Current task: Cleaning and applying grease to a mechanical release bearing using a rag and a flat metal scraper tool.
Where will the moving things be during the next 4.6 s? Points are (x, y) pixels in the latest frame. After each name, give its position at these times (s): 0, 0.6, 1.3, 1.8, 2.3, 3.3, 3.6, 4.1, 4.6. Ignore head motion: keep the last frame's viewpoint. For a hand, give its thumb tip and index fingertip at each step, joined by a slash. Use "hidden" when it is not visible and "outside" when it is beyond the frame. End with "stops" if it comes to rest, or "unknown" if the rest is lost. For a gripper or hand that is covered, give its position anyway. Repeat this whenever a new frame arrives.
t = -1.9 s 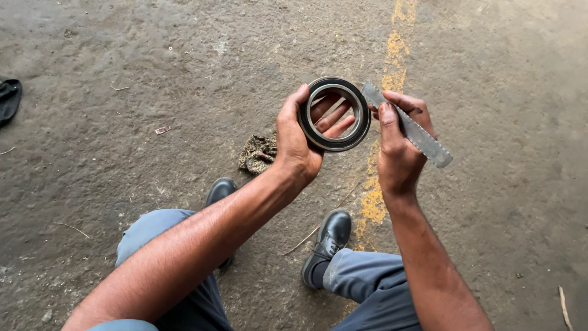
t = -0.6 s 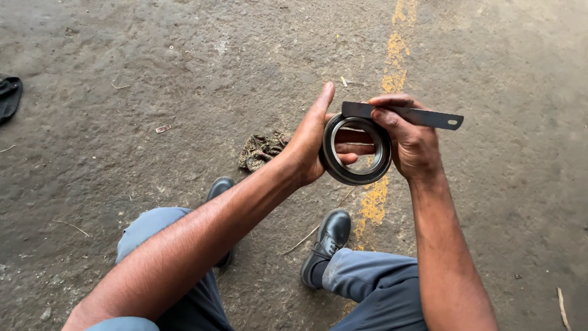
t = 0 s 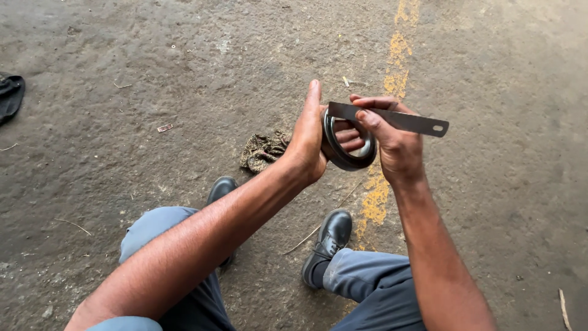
ring-shaped metal bearing: (349, 138) (339, 131) (343, 129) (338, 125) (337, 124) (332, 113) (333, 113) (333, 114) (331, 106)
flat serrated metal scraper blade: (389, 120) (382, 126) (383, 126) (382, 128) (390, 134) (434, 112) (433, 114) (425, 116) (415, 121)
left hand: (311, 84)/(347, 108) (302, 83)/(337, 102) (316, 81)/(337, 98) (314, 84)/(330, 97) (321, 85)/(340, 96) (314, 75)/(329, 81) (317, 72)/(328, 82) (322, 73)/(330, 84) (309, 70)/(321, 75)
right hand: (364, 115)/(362, 104) (355, 120)/(352, 111) (360, 115)/(359, 105) (354, 124)/(349, 114) (362, 137)/(356, 129) (411, 104)/(409, 93) (407, 104)/(404, 96) (397, 108)/(394, 100) (384, 110)/(382, 104)

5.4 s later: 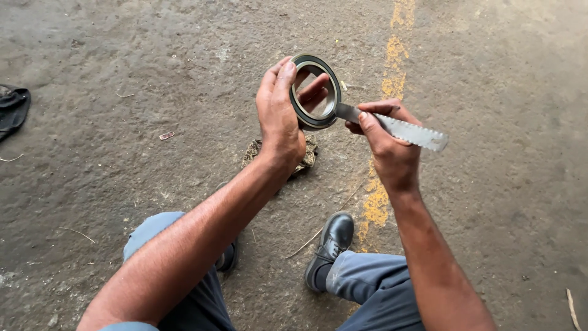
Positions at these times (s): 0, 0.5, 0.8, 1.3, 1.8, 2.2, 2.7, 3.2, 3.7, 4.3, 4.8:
ring-shaped metal bearing: (314, 93) (309, 90) (312, 86) (318, 79) (318, 83) (311, 81) (303, 81) (302, 72) (318, 91) (321, 101) (326, 109)
flat serrated metal scraper blade: (391, 127) (382, 132) (388, 126) (397, 122) (385, 125) (368, 148) (358, 164) (371, 143) (384, 136) (371, 136) (367, 141)
left hand: (289, 66)/(296, 56) (285, 64)/(287, 55) (283, 62)/(287, 53) (285, 55)/(293, 44) (288, 57)/(295, 48) (278, 63)/(284, 56) (262, 65)/(273, 61) (257, 55)/(276, 48) (284, 69)/(296, 67) (292, 74)/(301, 74) (309, 87)/(315, 82)
right hand: (363, 114)/(360, 109) (357, 118)/(354, 114) (366, 116)/(363, 110) (375, 114)/(374, 105) (364, 117)/(361, 110) (346, 132)/(345, 122) (325, 155)/(325, 148) (354, 133)/(352, 127) (361, 120)/(362, 113) (348, 123)/(348, 117) (347, 126)/(348, 117)

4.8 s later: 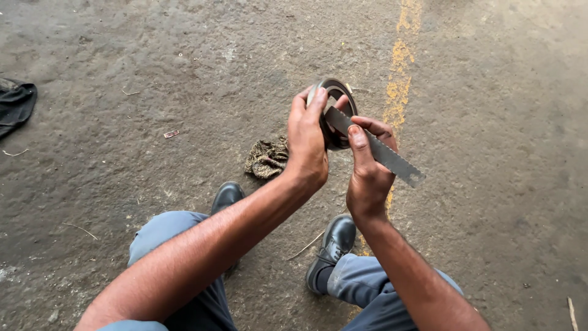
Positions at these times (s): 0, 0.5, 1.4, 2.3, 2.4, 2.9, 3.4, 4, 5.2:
ring-shaped metal bearing: (334, 113) (343, 121) (349, 123) (355, 145) (356, 147) (361, 163) (362, 169) (317, 108) (337, 112)
flat serrated metal scraper blade: (374, 146) (384, 140) (434, 127) (424, 122) (423, 122) (409, 127) (401, 129) (363, 176) (426, 127)
left hand: (317, 90)/(323, 86) (333, 101)/(335, 93) (321, 88)/(337, 92) (334, 104)/(351, 113) (336, 104)/(352, 117) (338, 113)/(354, 129) (345, 118)/(356, 133) (296, 91)/(300, 91) (309, 85)/(327, 84)
right hand: (355, 130)/(355, 122) (371, 124)/(373, 115) (416, 110)/(419, 104) (401, 112)/(400, 104) (400, 115)/(398, 106) (388, 125)/(386, 115) (384, 130)/(378, 123) (340, 154)/(342, 144) (408, 110)/(408, 103)

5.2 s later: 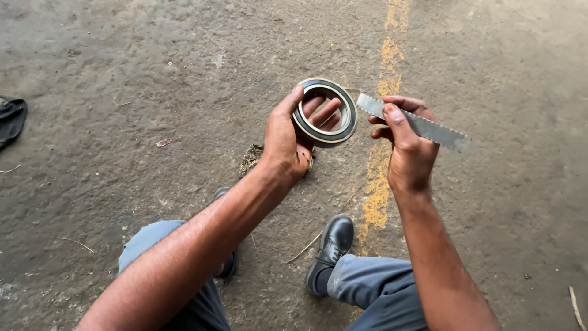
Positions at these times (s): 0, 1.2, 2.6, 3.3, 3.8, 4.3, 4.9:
ring-shaped metal bearing: (324, 112) (331, 125) (320, 111) (330, 114) (324, 112) (322, 112) (314, 105)
flat serrated metal scraper blade: (413, 122) (410, 126) (406, 129) (414, 122) (411, 123) (404, 129) (390, 138)
left hand: (296, 87)/(314, 85) (310, 88)/(330, 98) (292, 78)/(310, 82) (302, 83)/(322, 85) (297, 82)/(315, 84) (294, 83)/(311, 85) (287, 82)/(302, 78)
right hand: (393, 106)/(393, 99) (382, 110)/(379, 105) (380, 116)/(375, 110) (391, 107)/(389, 100) (386, 109)/(381, 103) (381, 114)/(377, 108) (367, 122)/(365, 117)

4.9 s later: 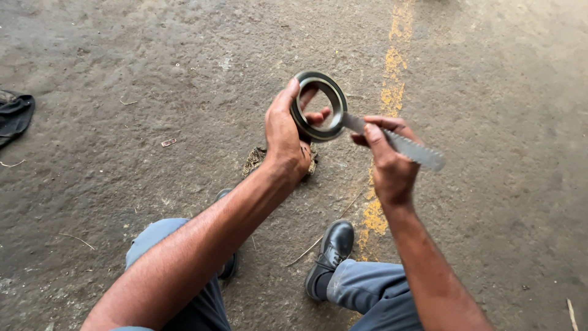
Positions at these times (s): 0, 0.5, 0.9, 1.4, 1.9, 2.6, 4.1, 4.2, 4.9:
ring-shaped metal bearing: (319, 107) (316, 98) (315, 103) (328, 117) (333, 126) (328, 124) (342, 138) (344, 138) (341, 125)
flat serrated metal scraper blade: (393, 141) (382, 145) (368, 151) (363, 150) (372, 145) (387, 134) (423, 125) (430, 121) (432, 136)
left hand: (292, 83)/(307, 80) (309, 101)/(303, 77) (311, 107)/(305, 79) (300, 96)/(322, 96) (327, 110)/(332, 100) (324, 118)/(318, 91) (321, 106)/(331, 108) (318, 107)/(328, 111) (305, 100)/(316, 103)
right hand: (371, 125)/(369, 120) (364, 129)/(365, 124) (351, 133)/(351, 129) (349, 132)/(349, 128) (360, 128)/(360, 125) (377, 120)/(373, 113) (391, 117)/(398, 110) (394, 114)/(398, 109) (401, 116)/(405, 109)

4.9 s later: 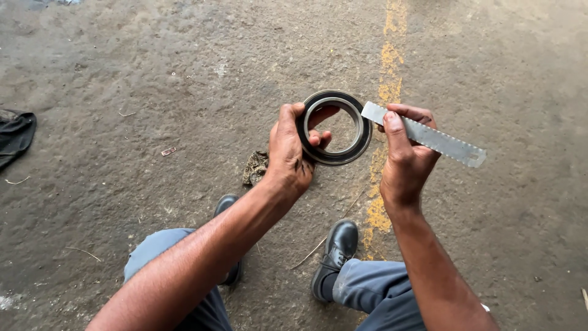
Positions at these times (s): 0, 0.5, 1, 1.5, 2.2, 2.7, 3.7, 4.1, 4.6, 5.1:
ring-shaped metal bearing: (334, 128) (346, 139) (339, 141) (333, 136) (340, 131) (341, 141) (348, 148) (345, 150) (347, 156) (336, 154)
flat serrated metal scraper blade: (424, 134) (418, 128) (395, 140) (378, 147) (420, 119) (419, 106) (407, 83) (397, 85) (390, 84) (313, 138)
left hand: (297, 104)/(308, 107) (317, 109)/(328, 110) (331, 115)/(336, 110) (323, 110)/(327, 106) (329, 109)/(332, 99) (327, 115)/(331, 106) (329, 115)/(338, 114) (333, 116)/(339, 119) (338, 122)/(344, 124) (330, 117)/(335, 120)
right hand: (391, 116)/(396, 109) (384, 112)/(386, 106) (365, 124)/(368, 117) (346, 131)/(349, 124) (384, 110)/(391, 105) (387, 110)/(389, 109) (381, 112)/(383, 99) (377, 115)/(376, 108) (367, 116)/(368, 110) (334, 143)/(331, 134)

